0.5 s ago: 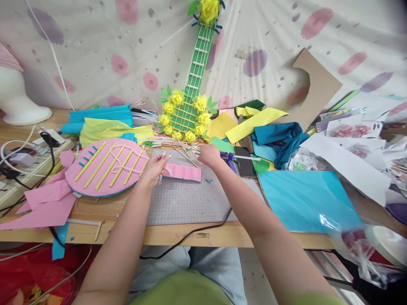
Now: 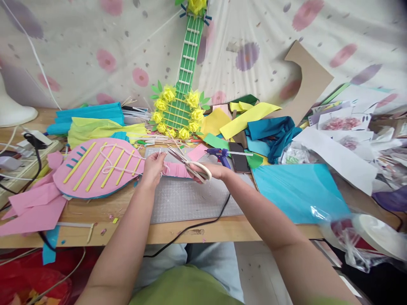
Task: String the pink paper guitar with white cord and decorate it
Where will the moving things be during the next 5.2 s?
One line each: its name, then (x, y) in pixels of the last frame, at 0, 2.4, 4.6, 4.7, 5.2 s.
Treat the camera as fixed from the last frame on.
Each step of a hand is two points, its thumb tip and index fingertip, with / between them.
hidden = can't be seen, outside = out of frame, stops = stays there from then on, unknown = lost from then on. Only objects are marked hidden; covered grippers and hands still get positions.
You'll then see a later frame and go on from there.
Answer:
white cord: (118, 163) (120, 163) (137, 166) stops
white-handled scissors: (193, 166) (184, 154) (188, 155) stops
left hand: (168, 153)/(163, 157) (175, 144)/(179, 147) (77, 170)/(80, 159) (76, 171)/(80, 159) (73, 167)/(78, 159)
right hand: (189, 166)/(194, 178) (175, 156)/(176, 159) (194, 174)/(200, 174) (195, 174)/(200, 175) (200, 175)/(202, 176)

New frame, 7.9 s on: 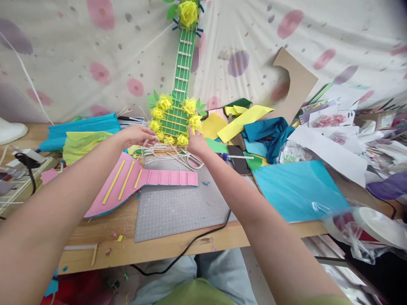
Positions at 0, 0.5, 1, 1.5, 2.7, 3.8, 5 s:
white cord: (167, 151) (171, 154) (172, 154) (175, 128) (188, 120) (167, 161) (127, 161)
left hand: (159, 139)/(158, 136) (174, 153)/(176, 151) (170, 152)/(168, 148) (142, 142)/(138, 145) unknown
right hand: (189, 146)/(188, 131) (174, 157)/(171, 149) (183, 150)/(182, 148) (231, 114)/(240, 107) (225, 112)/(232, 104) (163, 161)/(166, 155) (182, 187)/(183, 165)

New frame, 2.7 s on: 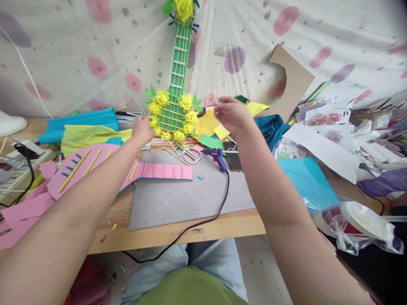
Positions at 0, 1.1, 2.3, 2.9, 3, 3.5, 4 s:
pink paper guitar: (105, 165) (105, 165) (112, 174) (135, 175) stops
white cord: (181, 114) (161, 154) (122, 154) (147, 163) (149, 163) (151, 163) (153, 168)
right hand: (217, 107)/(224, 99) (157, 154)/(161, 148) (176, 180)/(178, 160) (198, 183)/(196, 165) (193, 177)/(195, 163) (195, 163)/(198, 167) (196, 175)/(201, 178)

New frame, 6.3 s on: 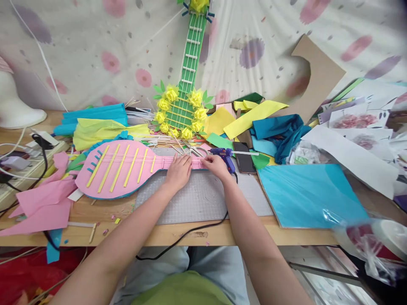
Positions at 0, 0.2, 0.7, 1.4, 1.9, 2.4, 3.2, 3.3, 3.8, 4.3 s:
left hand: (191, 165)/(193, 158) (196, 169)/(195, 157) (196, 171)/(198, 160) (195, 171)/(198, 164) (192, 173)/(199, 165) (200, 173)/(198, 162) (202, 171)/(203, 162) (203, 171)/(204, 163) (202, 171)/(201, 163) (202, 171)/(201, 162)
right hand: (202, 160)/(204, 165) (203, 160)/(204, 163) (205, 157)/(205, 160) (204, 158)/(206, 156) (203, 162)/(203, 161) (206, 161)/(204, 158) (205, 162)/(206, 162) stops

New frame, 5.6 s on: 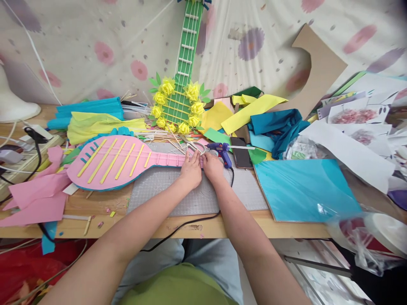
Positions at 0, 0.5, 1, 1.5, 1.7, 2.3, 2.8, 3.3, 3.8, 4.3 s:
pink paper guitar: (125, 162) (125, 162) (125, 162) (125, 162) (125, 162) (125, 163) (125, 162) (124, 162) (123, 164) (112, 167)
white cord: (145, 155) (145, 155) (145, 155) (145, 155) (145, 155) (145, 155) (145, 155) (144, 156) (143, 156) (135, 161)
left hand: (201, 170)/(202, 158) (199, 170)/(202, 156) (200, 170)/(200, 157) (196, 159)/(198, 145) (196, 169)/(198, 153) (196, 167)/(197, 155) (198, 164)/(200, 155) (203, 168)/(201, 156) (200, 167)/(201, 158) (191, 174)/(194, 163)
right hand: (204, 156)/(203, 158) (203, 157)/(202, 157) (202, 157)/(201, 158) (201, 158)/(201, 157) (201, 158)/(201, 157) (203, 157)/(202, 154) (203, 158)/(201, 156) (202, 158)/(201, 156) (202, 157)/(201, 156) (195, 161)/(194, 161)

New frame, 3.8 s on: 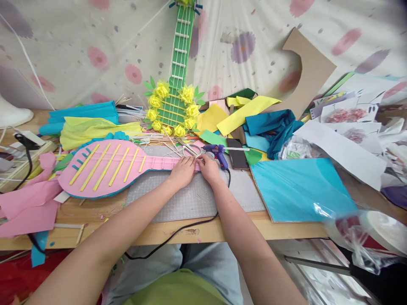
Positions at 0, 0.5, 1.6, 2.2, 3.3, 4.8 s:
pink paper guitar: (118, 169) (106, 172) (79, 149) (84, 114) (47, 115) (100, 177)
white cord: (139, 160) (129, 166) (178, 113) (105, 109) (73, 107) (129, 172)
short cream stick: (80, 234) (80, 234) (80, 234) (80, 234) hidden (190, 154)
left hand: (196, 170)/(197, 160) (188, 176)/(191, 166) (171, 121)/(172, 112) (171, 125)/(174, 105) (150, 121)/(153, 104) (189, 186)/(189, 161)
right hand: (199, 160)/(197, 159) (192, 163)/(191, 164) (187, 157)/(187, 155) (119, 186)/(114, 183) (72, 251)/(72, 248) (190, 155)/(189, 150)

